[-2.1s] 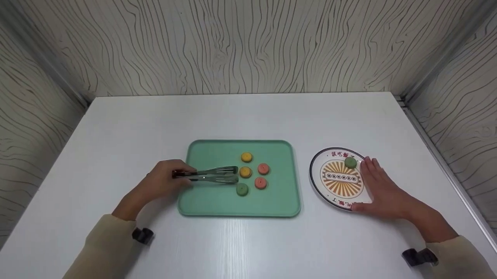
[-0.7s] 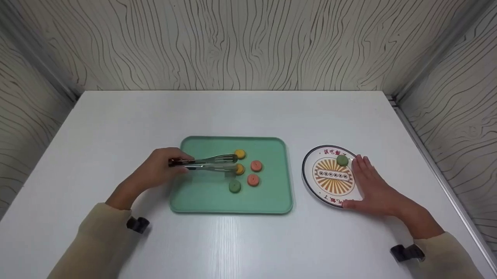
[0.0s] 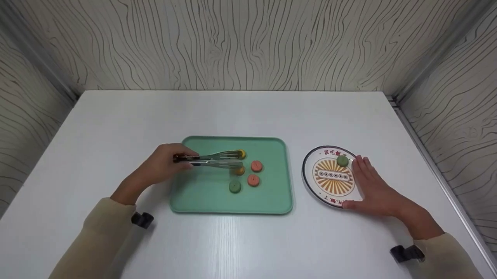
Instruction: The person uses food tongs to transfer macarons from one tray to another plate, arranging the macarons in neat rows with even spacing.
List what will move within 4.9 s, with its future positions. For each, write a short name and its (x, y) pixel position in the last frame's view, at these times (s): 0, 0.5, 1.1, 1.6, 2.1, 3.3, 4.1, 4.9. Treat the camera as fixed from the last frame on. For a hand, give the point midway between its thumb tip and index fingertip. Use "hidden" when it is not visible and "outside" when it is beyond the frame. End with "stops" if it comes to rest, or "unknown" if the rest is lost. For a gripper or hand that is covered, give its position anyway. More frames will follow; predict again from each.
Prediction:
metal food tongs: (210, 159) (213, 156) (218, 153) (227, 148) (230, 145) (254, 141) (278, 142) (302, 143)
green macaron: (235, 160) (239, 156) (244, 154) (251, 149) (255, 146) (277, 142) (302, 144) (323, 147)
left hand: (202, 169) (206, 165) (211, 162) (220, 158) (223, 155) (247, 149) (271, 150) (292, 150)

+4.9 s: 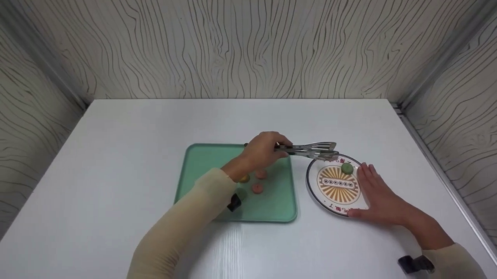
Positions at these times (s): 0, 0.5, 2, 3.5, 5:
metal food tongs: (305, 150) (310, 155) (312, 161) (312, 145) (268, 133)
green macaron: (327, 154) (330, 167) stops
left hand: (295, 157) (302, 163) (306, 167) (302, 153) (261, 143)

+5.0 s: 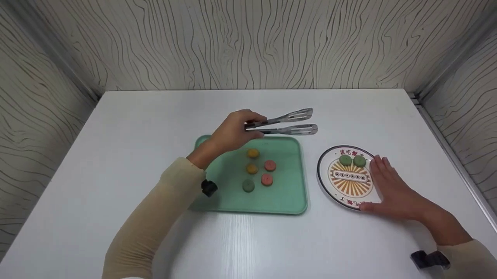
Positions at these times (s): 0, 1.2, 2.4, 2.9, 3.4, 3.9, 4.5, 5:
metal food tongs: (279, 125) (248, 134) (232, 143) (231, 146) (232, 149) stops
left hand: (272, 134) (243, 144) (228, 152) (228, 154) stops

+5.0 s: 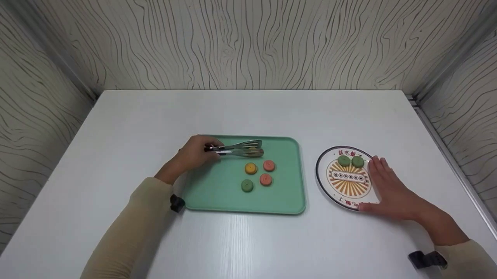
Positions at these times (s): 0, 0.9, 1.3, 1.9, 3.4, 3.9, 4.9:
metal food tongs: (232, 150) (233, 147) (239, 143) (255, 139) (298, 143) (307, 147) (313, 151)
yellow macaron: (252, 152) (253, 150) (259, 145) (276, 142) (317, 148) (326, 152) (330, 156)
left hand: (228, 158) (229, 156) (234, 151) (249, 146) (289, 149) (298, 152) (304, 157)

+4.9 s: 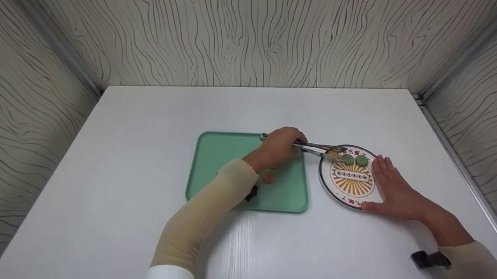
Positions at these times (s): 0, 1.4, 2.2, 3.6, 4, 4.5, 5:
metal food tongs: (317, 150) (321, 151) (323, 152) (321, 143) (319, 144) (311, 146) (301, 146)
left hand: (308, 155) (311, 155) (313, 156) (312, 151) (309, 152) (302, 153) (293, 154)

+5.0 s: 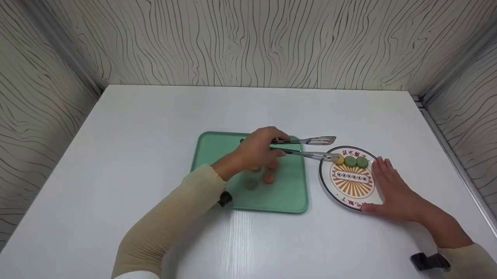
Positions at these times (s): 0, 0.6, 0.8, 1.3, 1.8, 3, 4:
metal food tongs: (301, 147) (292, 146) (286, 145) (274, 146) (264, 147) (234, 152) (228, 157)
left hand: (294, 154) (283, 154) (279, 153) (267, 155) (257, 156) (229, 161) (223, 166)

